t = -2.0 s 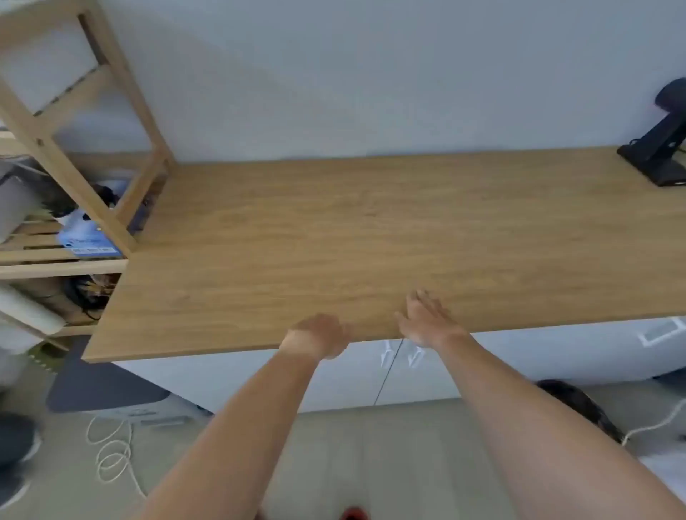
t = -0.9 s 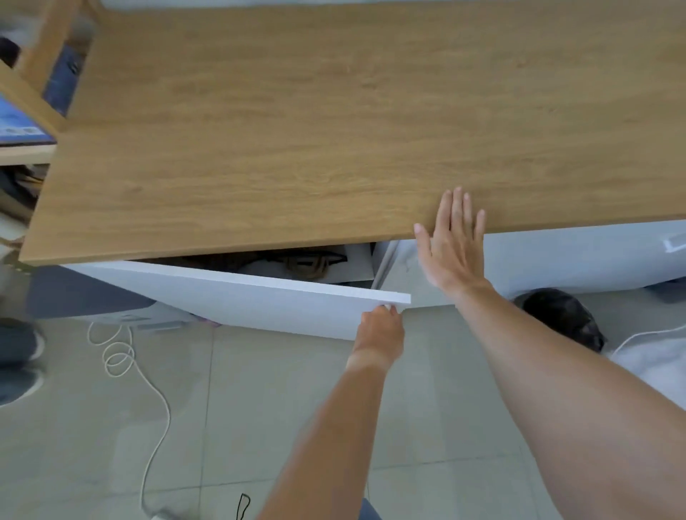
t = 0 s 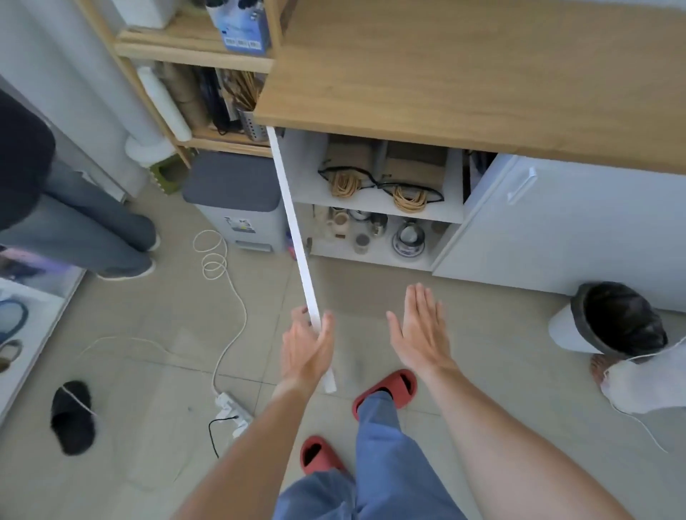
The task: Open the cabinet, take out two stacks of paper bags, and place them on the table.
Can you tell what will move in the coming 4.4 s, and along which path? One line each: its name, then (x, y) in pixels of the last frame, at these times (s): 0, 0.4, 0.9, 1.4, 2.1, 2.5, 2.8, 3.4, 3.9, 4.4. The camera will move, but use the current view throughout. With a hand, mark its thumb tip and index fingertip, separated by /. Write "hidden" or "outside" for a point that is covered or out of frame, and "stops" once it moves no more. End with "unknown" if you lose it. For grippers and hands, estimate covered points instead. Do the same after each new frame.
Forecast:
white cabinet door: (299, 257) (266, 277) (213, 278) stops
striped zip pouch of small paper bags: (349, 161) (349, 161) (349, 161) (349, 161) (341, 165) (338, 194) (343, 211) (372, 98) (374, 56) (376, 47)
left hand: (325, 309)/(317, 317) (209, 332)/(204, 335) (226, 328)/(212, 293) (321, 192)/(309, 179) (321, 168)/(316, 175) (318, 194)/(316, 199) (318, 218)/(313, 215) (338, 116)/(330, 109) (350, 53)/(340, 67) (346, 47)/(327, 56)
right hand: (394, 311)/(415, 285) (331, 321)/(351, 289) (299, 307)/(317, 279) (349, 193)/(360, 180) (339, 169)/(355, 160) (334, 202)/(352, 189) (341, 228)/(361, 208) (373, 123)/(398, 93) (376, 59)/(395, 41) (387, 53)/(416, 39)

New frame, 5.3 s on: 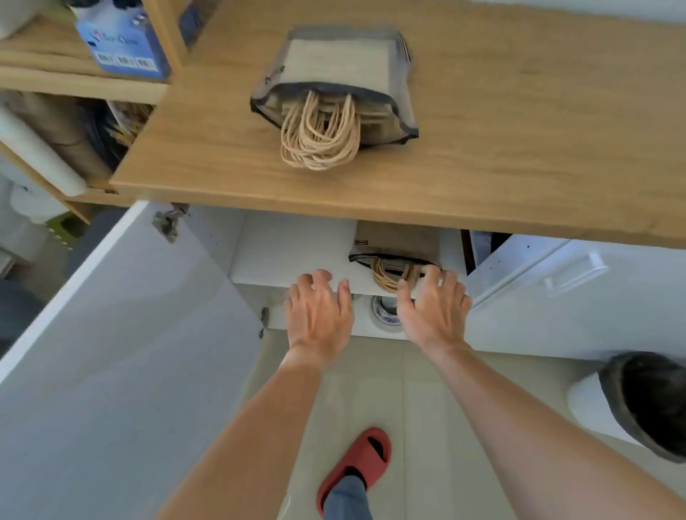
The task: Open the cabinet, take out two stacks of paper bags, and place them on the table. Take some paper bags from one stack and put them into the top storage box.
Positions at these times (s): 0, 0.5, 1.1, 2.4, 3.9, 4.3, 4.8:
striped zip pouch of small paper bags: (339, 77) (339, 77) (339, 77) (339, 77) (347, 65) (340, 56) (338, 51)
striped zip pouch of large paper bags: (394, 246) (396, 232) (388, 272) (590, 53) (515, 94) stops
left hand: (340, 281)/(326, 276) (372, 238)/(361, 235) (357, 269)/(345, 251) (532, 51)/(464, 96) (381, 115)/(342, 105) (325, 116)/(318, 109) (332, 107)/(324, 100)
right hand: (404, 281)/(426, 273) (410, 242)/(437, 232) (399, 285)/(423, 271) (635, 104)/outside (402, 136)/(400, 142) (397, 122)/(394, 109) (386, 125)/(376, 73)

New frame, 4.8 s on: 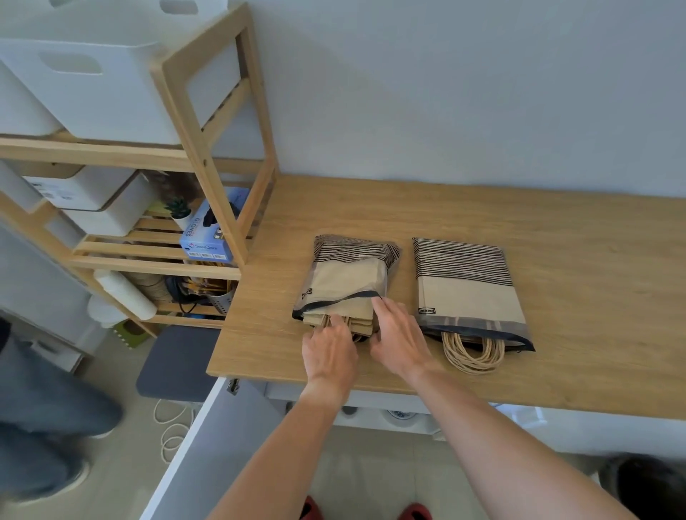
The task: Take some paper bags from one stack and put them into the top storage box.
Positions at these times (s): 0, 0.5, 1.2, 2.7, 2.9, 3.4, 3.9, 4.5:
bunch of small brown paper bags: (339, 319) (336, 326) (332, 338) (367, 394) (382, 399) (427, 387) (399, 352) (389, 338)
left hand: (344, 333)/(339, 326) (344, 354)/(325, 344) (341, 367)/(328, 369) (344, 387)/(319, 371) (352, 390)/(338, 368) (384, 396)/(371, 372) (400, 371)/(395, 360) (389, 343)/(383, 324)
right hand: (379, 338)/(371, 306) (390, 343)/(381, 323) (365, 327)/(371, 323) (368, 411)/(377, 384) (381, 421)/(389, 401) (422, 399)/(432, 381) (396, 349)/(403, 335) (387, 305)/(385, 299)

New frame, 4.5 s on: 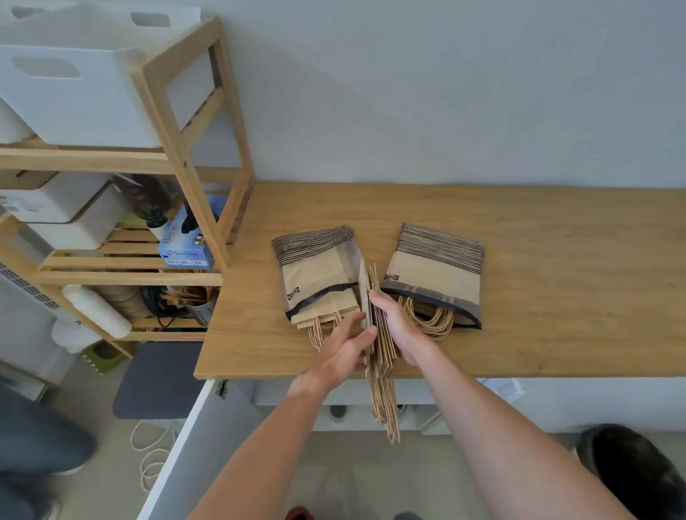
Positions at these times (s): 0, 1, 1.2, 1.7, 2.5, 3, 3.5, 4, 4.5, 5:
bunch of small brown paper bags: (375, 322) (365, 321) (366, 318) (375, 319) (379, 327) (377, 317) (378, 313) (372, 306) (368, 313) (365, 310)
left hand: (375, 324)/(368, 309) (344, 321)/(354, 293) (381, 313)/(366, 297) (390, 316)/(371, 296) (347, 381)/(367, 338) (362, 351)/(364, 317) (364, 316)/(360, 299) (365, 304)/(342, 270) (370, 302)/(343, 270) (368, 302)/(350, 286)
right hand: (371, 290)/(369, 287) (367, 283)/(365, 285) (365, 275)/(364, 278) (383, 277)/(378, 283) (379, 323)/(390, 315) (388, 316)/(384, 318) (403, 280)/(390, 300) (416, 259)/(404, 265) (396, 261)/(390, 274) (381, 291)/(377, 265)

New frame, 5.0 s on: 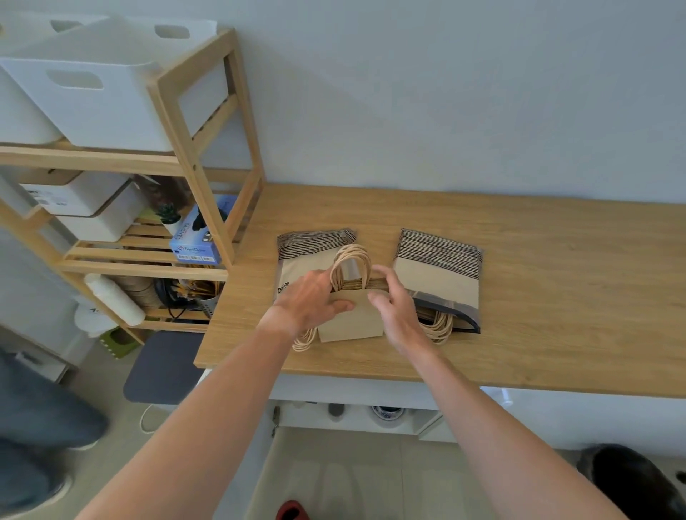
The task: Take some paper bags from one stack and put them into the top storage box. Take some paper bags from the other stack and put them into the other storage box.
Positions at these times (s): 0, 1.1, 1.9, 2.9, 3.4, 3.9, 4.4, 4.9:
bunch of small brown paper bags: (352, 311) (348, 61) outside (10, 82) outside outside outside hidden
left hand: (356, 304)/(341, 287) (337, 72)/(323, 44) outside outside outside outside (140, 12)/outside (366, 188)/(342, 163)
right hand: (367, 293)/(366, 269) (353, 72)/(346, 65) outside (30, 106)/(27, 81) (16, 93)/(29, 66) outside (177, 23)/outside (400, 204)/(420, 172)

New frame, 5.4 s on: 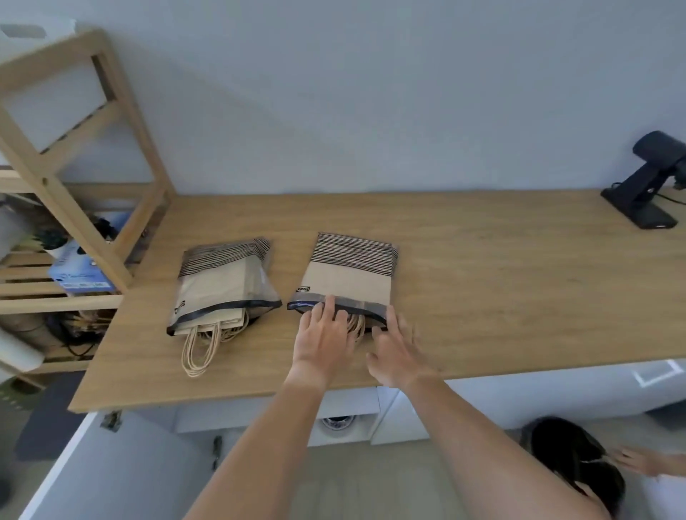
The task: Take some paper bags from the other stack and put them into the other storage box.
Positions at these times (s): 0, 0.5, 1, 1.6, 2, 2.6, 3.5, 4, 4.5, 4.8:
striped zip pouch of large paper bags: (347, 277) (349, 279) (348, 288) (343, 306) (341, 300) (344, 292) (358, 273) (358, 282) (362, 278) (357, 270)
bunch of large brown paper bags: hidden hidden hidden hidden hidden hidden (364, 319) (358, 339) (369, 335) (364, 328)
left hand: (352, 327)/(341, 312) (356, 338)/(345, 337) (344, 351)/(340, 356) (367, 377)/(353, 396) (320, 353)/(319, 329) (335, 338)/(314, 314) (347, 308)/(315, 301) (353, 323)/(322, 324) (342, 318)/(326, 325) (333, 311)/(314, 314)
right hand: (375, 349)/(376, 334) (384, 357)/(392, 313) (377, 352)/(378, 318) (386, 359)/(380, 355) (387, 340)/(378, 343) (378, 313)/(376, 320) (398, 310)/(399, 317) (396, 361)/(384, 333) (404, 326)/(403, 327) (397, 311)/(405, 304)

